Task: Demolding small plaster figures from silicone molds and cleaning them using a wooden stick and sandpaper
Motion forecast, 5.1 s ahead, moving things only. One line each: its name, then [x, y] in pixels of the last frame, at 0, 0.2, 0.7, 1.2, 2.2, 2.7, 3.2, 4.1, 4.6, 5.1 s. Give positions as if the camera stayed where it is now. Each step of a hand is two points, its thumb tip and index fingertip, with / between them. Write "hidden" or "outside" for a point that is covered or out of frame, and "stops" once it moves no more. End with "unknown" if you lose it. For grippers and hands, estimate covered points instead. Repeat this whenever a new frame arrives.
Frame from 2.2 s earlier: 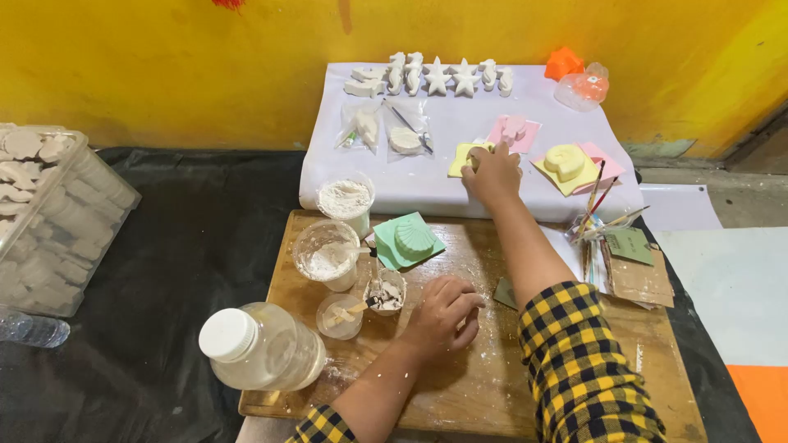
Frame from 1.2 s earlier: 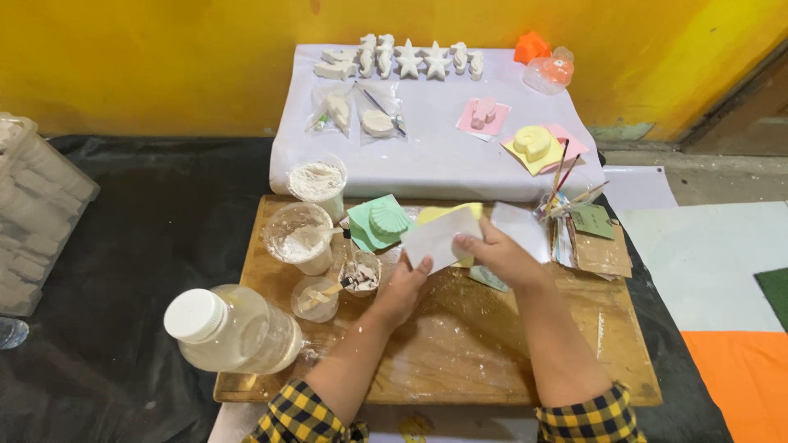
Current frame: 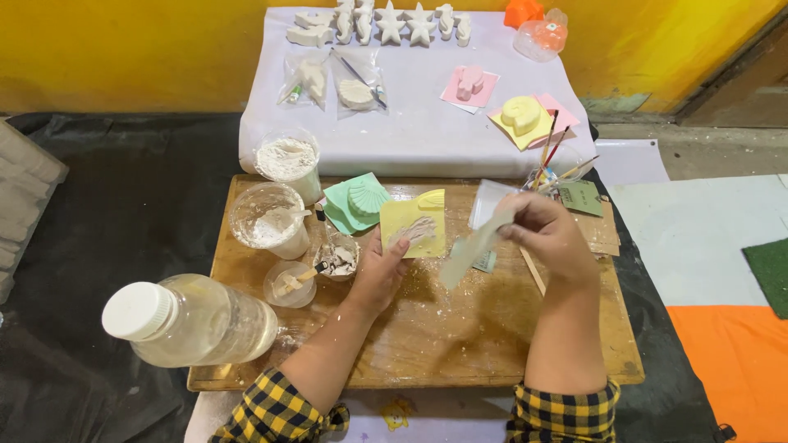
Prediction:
yellow silicone mold: [412, 225] [413, 228] [419, 232] [430, 239] [434, 238] [426, 239] [436, 244] [435, 242] [434, 243] [444, 235]
white paper card: [475, 247] [488, 219] [682, 196] [586, 219] [582, 221] stops
small white plaster figure: [415, 231] [415, 234] [419, 238] [426, 243] [430, 245] [424, 249] [434, 251] [433, 252] [432, 252] [445, 240]
left hand: [408, 240]/[400, 220] [411, 240]/[400, 226] [415, 242]/[407, 218] [425, 259]/[414, 229] [411, 234]/[416, 221] [400, 227]/[406, 226] [412, 232]/[419, 236] [406, 231]/[414, 237] [407, 229]/[414, 234] [406, 230]/[420, 225]
right hand: [496, 232]/[500, 225] [516, 211]/[522, 200] [701, 231]/[712, 231] [605, 253]/[607, 247] [614, 203]/[603, 205] [448, 233]/[447, 226] [460, 224]/[453, 225] [459, 227]/[455, 231] [455, 224]/[449, 225] [471, 221]/[461, 221]

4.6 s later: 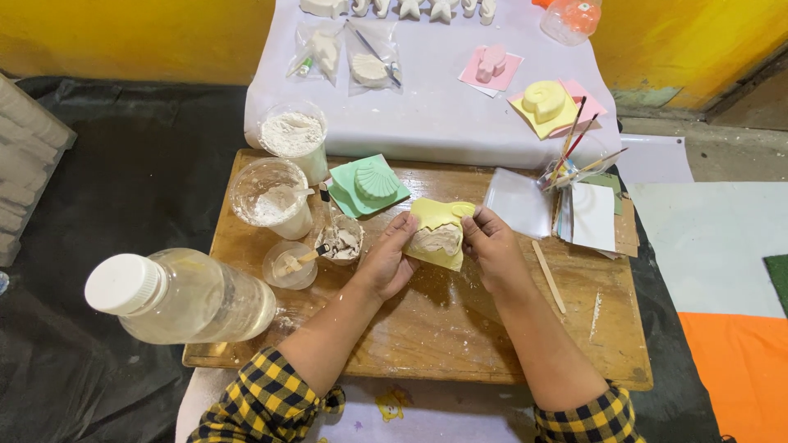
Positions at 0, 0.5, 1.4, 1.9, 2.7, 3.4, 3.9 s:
yellow silicone mold: [438, 231] [449, 223] [465, 215] [453, 226] [450, 206] [439, 213] [437, 213]
small white plaster figure: [436, 240] [449, 228] [448, 226] [454, 233] [452, 215] [432, 224] [429, 223]
left hand: [410, 215]/[418, 221] [409, 216]/[425, 211] [451, 244]/[442, 214] [433, 231]/[430, 217] [442, 239]/[428, 212] [436, 233]/[433, 212] [435, 231]/[429, 216]
right hand: [461, 213]/[455, 214] [478, 210]/[468, 209] [473, 213]/[479, 223] [476, 209]/[477, 216] [462, 221]/[479, 210] [444, 237]/[457, 233] [443, 236]/[453, 234]

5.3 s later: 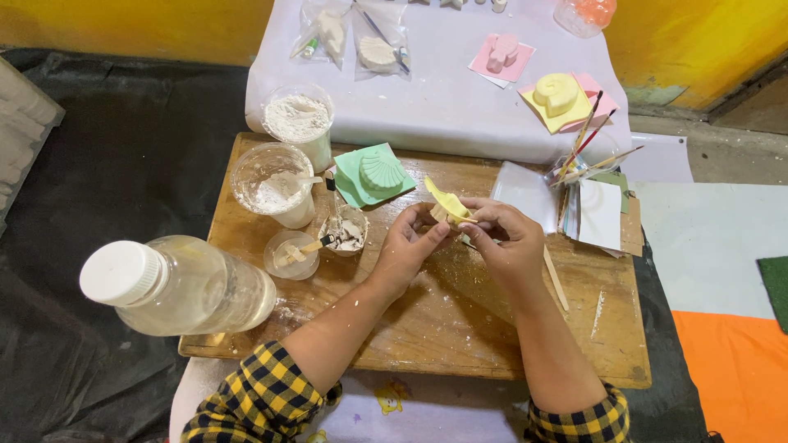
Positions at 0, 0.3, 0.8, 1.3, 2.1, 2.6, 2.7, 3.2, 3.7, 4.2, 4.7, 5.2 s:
yellow silicone mold: [448, 203] [444, 205] [446, 203] [441, 203] [440, 201] [463, 199] [467, 199] [493, 184] [470, 181] [474, 183] [468, 181] [466, 181]
left hand: [449, 225]/[441, 207] [450, 228]/[436, 207] [450, 227]/[440, 201] [445, 228]/[433, 201] [440, 226]/[426, 200] [434, 230]/[429, 203] [436, 229]/[431, 203] [435, 227]/[431, 202] [429, 220]/[422, 196] [414, 217]/[420, 196] stops
right hand: [460, 223]/[469, 223] [456, 228]/[462, 228] [463, 221]/[472, 223] [456, 221]/[465, 226] [456, 221]/[466, 227] [488, 208]/[492, 216] [493, 206]/[499, 213] [531, 192]/[533, 195] [494, 200]/[502, 198] [488, 200]/[493, 183] [459, 214]/[464, 203] [455, 216]/[464, 206]

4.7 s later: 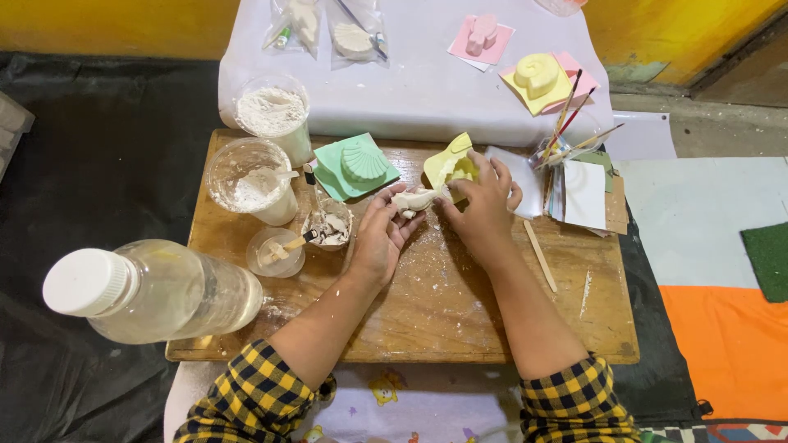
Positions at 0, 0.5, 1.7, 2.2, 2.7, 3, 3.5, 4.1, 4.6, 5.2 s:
left hand: [393, 206]/[400, 186] [396, 207]/[402, 189] [404, 210]/[413, 196] [404, 208]/[411, 194] [396, 210]/[398, 194] stops
right hand: [444, 202]/[449, 191] [440, 204]/[449, 193] [425, 210]/[422, 197] [414, 219]/[413, 193] [468, 183]/[466, 194] [450, 211]/[451, 192] [447, 211]/[445, 199] stops

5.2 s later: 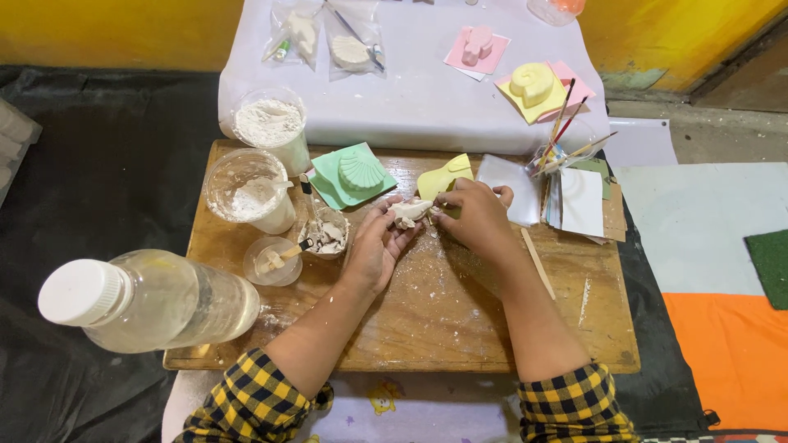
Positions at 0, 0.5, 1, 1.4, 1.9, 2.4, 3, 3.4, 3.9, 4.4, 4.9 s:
right hand: [440, 216]/[438, 203] [445, 220]/[440, 208] [421, 219]/[414, 210] [442, 200]/[435, 198] [447, 218]/[439, 208] [446, 212]/[442, 208] [441, 213]/[441, 202] [420, 217]/[415, 209] [429, 212]/[435, 202] [454, 211]/[459, 207] [473, 193]/[491, 160]

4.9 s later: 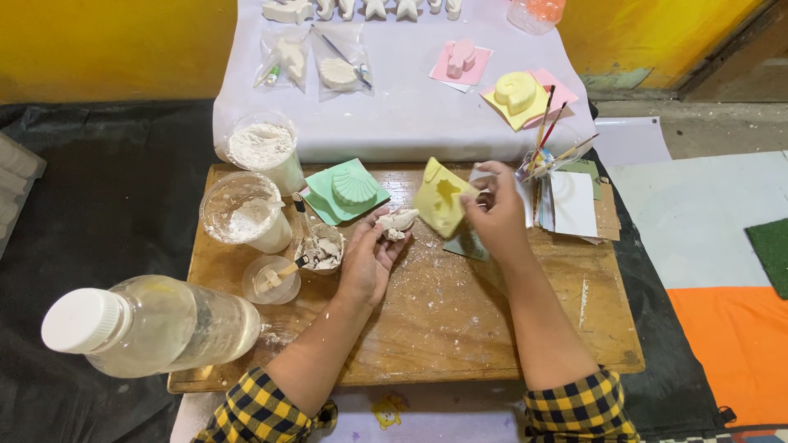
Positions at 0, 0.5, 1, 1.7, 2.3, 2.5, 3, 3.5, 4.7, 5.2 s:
yellow silicone mold: [442, 197] [442, 178] stops
left hand: [376, 227]/[382, 213] [379, 229]/[385, 213] [380, 229]/[386, 212] [381, 228]/[387, 213] [382, 229]/[389, 213] [381, 229]/[388, 213] [379, 228]/[386, 214] [378, 228]/[387, 214] [377, 227]/[381, 209] [394, 236]/[401, 219]
right hand: [463, 203]/[478, 169] [482, 189]/[484, 164] [454, 207]/[450, 198] [447, 213]/[449, 211] [443, 221]/[456, 212] [429, 215]/[433, 199] [416, 224]/[419, 224] [434, 216]/[430, 209] [414, 278]/[412, 280] [416, 239]/[420, 230]

